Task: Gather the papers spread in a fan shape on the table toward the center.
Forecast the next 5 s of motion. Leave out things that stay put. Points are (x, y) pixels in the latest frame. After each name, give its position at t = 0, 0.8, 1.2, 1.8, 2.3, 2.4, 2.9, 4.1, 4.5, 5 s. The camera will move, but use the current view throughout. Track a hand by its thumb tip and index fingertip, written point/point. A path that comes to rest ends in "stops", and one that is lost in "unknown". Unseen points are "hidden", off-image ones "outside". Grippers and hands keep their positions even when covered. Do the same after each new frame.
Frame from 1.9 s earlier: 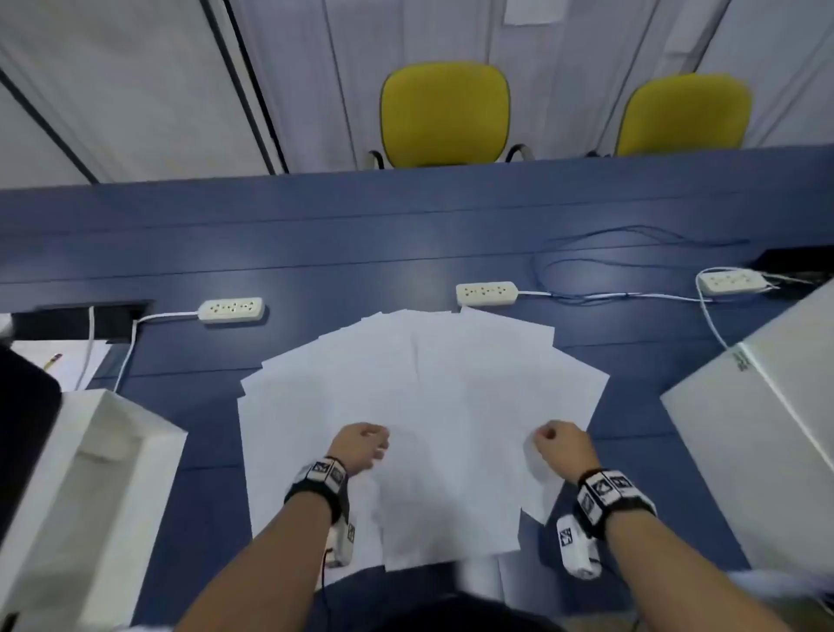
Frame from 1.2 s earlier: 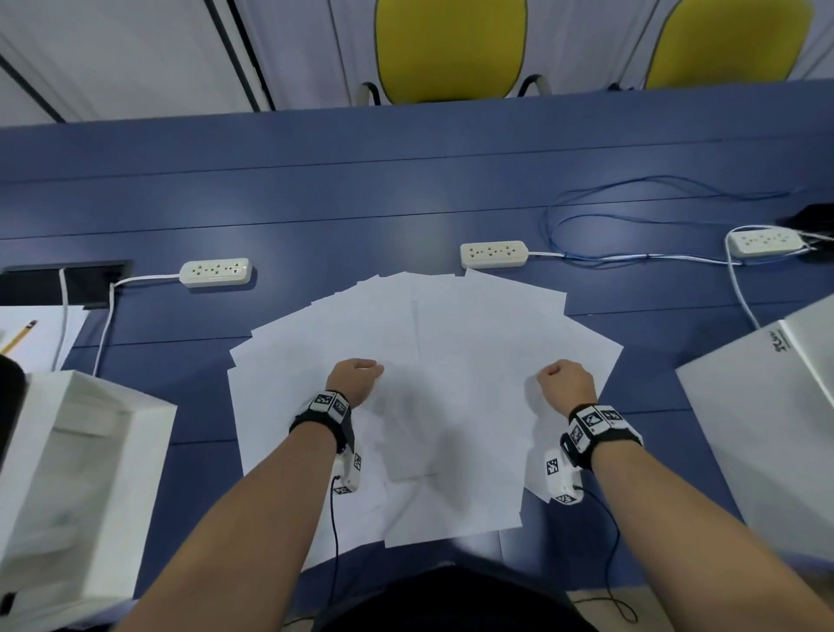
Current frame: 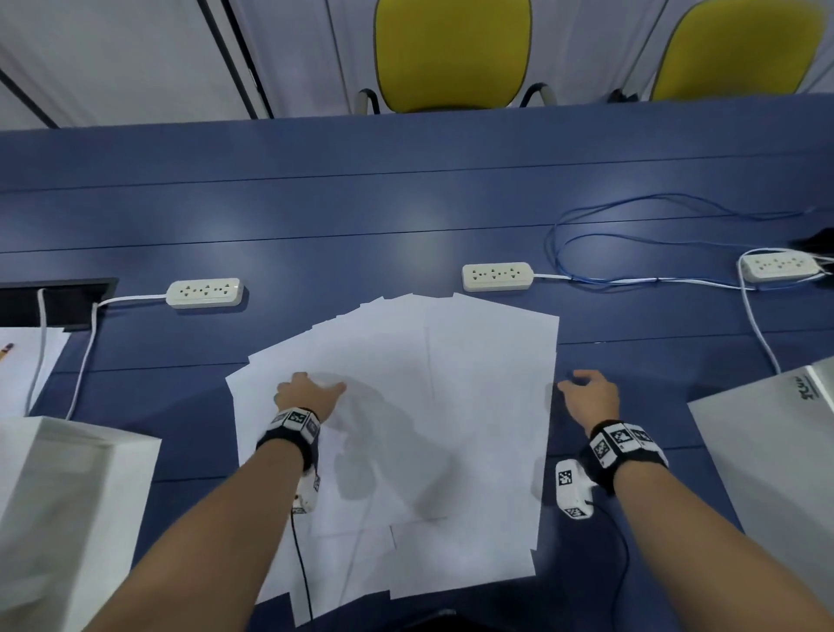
stack of white paper sheets: (407, 443) (397, 440) (414, 441) (425, 441) (421, 443) (423, 444) (423, 443) (421, 444) (419, 444) (428, 446)
left hand: (345, 382)/(302, 378) (307, 371)/(260, 377) (342, 365)/(288, 375) (350, 411)/(322, 406) (360, 436)/(337, 427) (362, 450)/(338, 444) (361, 411)/(338, 417) (395, 410)/(369, 403) (312, 382)/(273, 398) (373, 372)/(362, 381)
right hand: (561, 384)/(571, 375) (538, 355)/(544, 350) (489, 351)/(493, 345) (530, 402)/(541, 387) (520, 449)/(527, 443) (535, 455)/(544, 447) (534, 435)/(537, 439) (490, 411)/(498, 393) (525, 388)/(533, 376) (480, 381)/(488, 370)

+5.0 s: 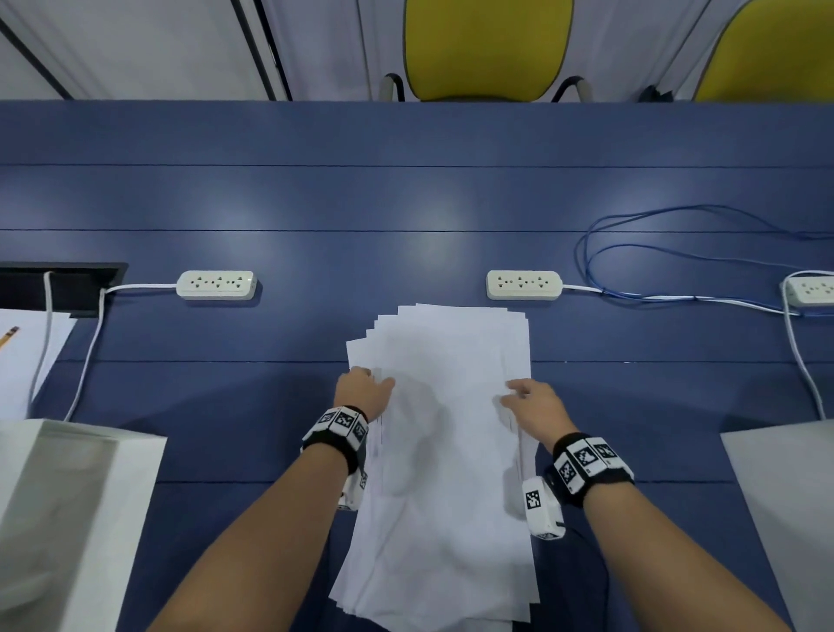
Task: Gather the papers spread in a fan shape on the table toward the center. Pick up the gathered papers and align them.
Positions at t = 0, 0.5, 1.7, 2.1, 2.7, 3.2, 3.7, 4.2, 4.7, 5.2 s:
stack of white paper sheets: (443, 463) (445, 455) (448, 477) (448, 478) (445, 466) (447, 474) (451, 475) (459, 363) (466, 237) (484, 239)
left hand: (389, 380)/(377, 388) (389, 344)/(379, 361) (403, 466)/(374, 456) (380, 430)/(353, 425) (369, 406)/(358, 423) (420, 438)/(373, 427) (426, 454)/(404, 434) (410, 407)/(408, 388) (398, 327)/(393, 340) (403, 339)/(406, 333)
right hand: (502, 397)/(509, 385) (506, 354)/(509, 343) (511, 483)/(508, 479) (538, 456)/(541, 436) (543, 430)/(550, 419) (479, 445)/(519, 433) (484, 453)/(515, 430) (502, 407)/(502, 386) (512, 341)/(519, 326) (527, 337)/(524, 325)

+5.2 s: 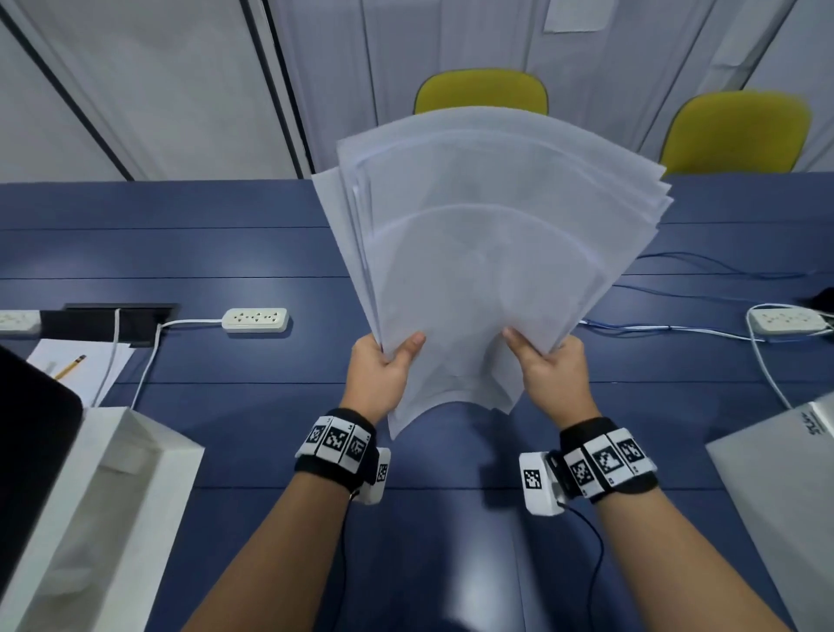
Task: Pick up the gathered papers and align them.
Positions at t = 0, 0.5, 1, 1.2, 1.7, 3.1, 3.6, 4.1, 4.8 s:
stack of white paper sheets: (476, 258) (465, 342) (464, 358) (465, 348) (461, 354) (450, 365) (447, 353) (446, 371) (449, 393)
left hand: (417, 334)/(419, 330) (428, 352)/(422, 351) (421, 354)/(415, 350) (421, 347)/(416, 347) (418, 350)/(413, 344) (412, 357)/(401, 342) (417, 329)/(441, 326) (376, 383)/(347, 350) (382, 387)/(372, 386)
right hand: (511, 330)/(509, 323) (494, 358)/(500, 350) (500, 355)/(504, 345) (503, 351)/(508, 344) (494, 359)/(498, 349) (507, 352)/(515, 332) (487, 342)/(480, 325) (529, 359)/(532, 346) (531, 387)/(535, 379)

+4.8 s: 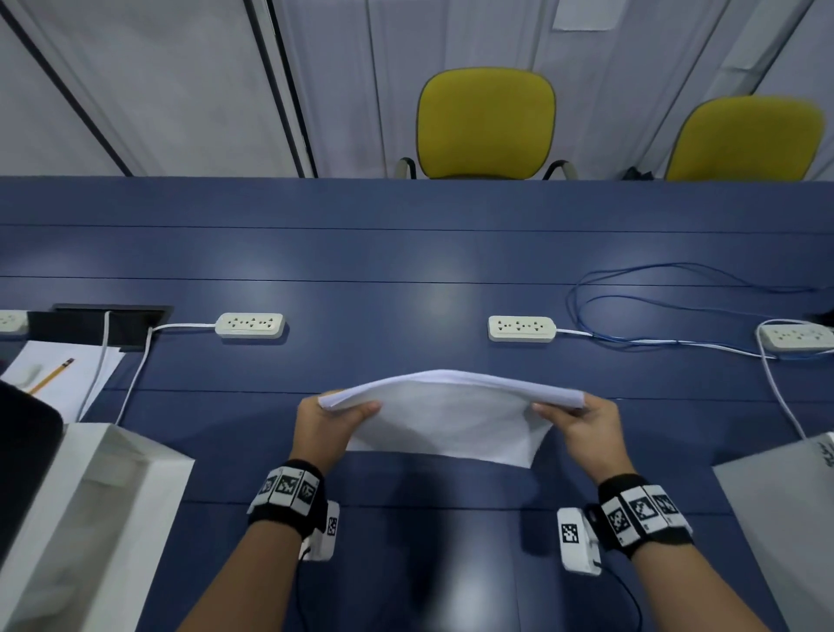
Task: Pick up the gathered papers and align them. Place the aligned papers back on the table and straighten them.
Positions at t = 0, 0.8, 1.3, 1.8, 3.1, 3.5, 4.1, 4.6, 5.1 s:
stack of white paper sheets: (450, 414) (456, 410) (458, 417) (449, 421) (474, 388) (470, 385) (473, 396) stops
left hand: (379, 407)/(368, 405) (385, 417)/(371, 420) (390, 413)/(379, 404) (388, 415)/(380, 407) (440, 389)/(431, 381) (435, 380)/(427, 372) (419, 336)/(416, 336) (403, 336)/(414, 335) (417, 403)/(412, 393)
right hand: (535, 409)/(540, 402) (532, 415)/(540, 410) (537, 406)/(538, 405) (537, 394)/(548, 407) (512, 395)/(519, 382) (512, 388)/(516, 376) (541, 344)/(524, 370) (553, 341)/(530, 348) (510, 406)/(512, 388)

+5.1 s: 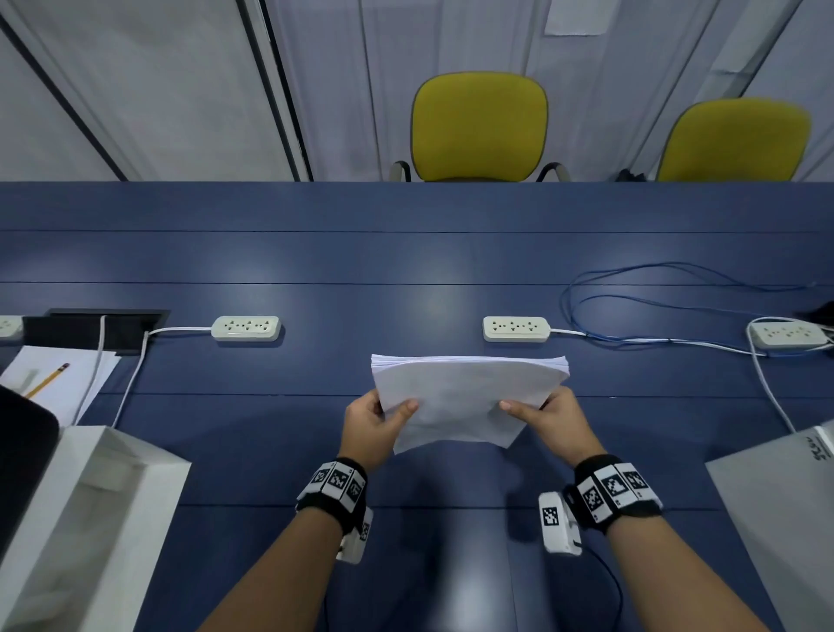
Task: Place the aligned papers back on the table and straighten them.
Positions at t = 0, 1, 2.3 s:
stack of white paper sheets: (465, 397) (457, 475) (455, 474)
left hand: (412, 402)/(407, 393) (407, 450)/(405, 463) (392, 468)/(393, 469)
right hand: (504, 404)/(505, 386) (507, 459)/(511, 459) (519, 477)/(515, 478)

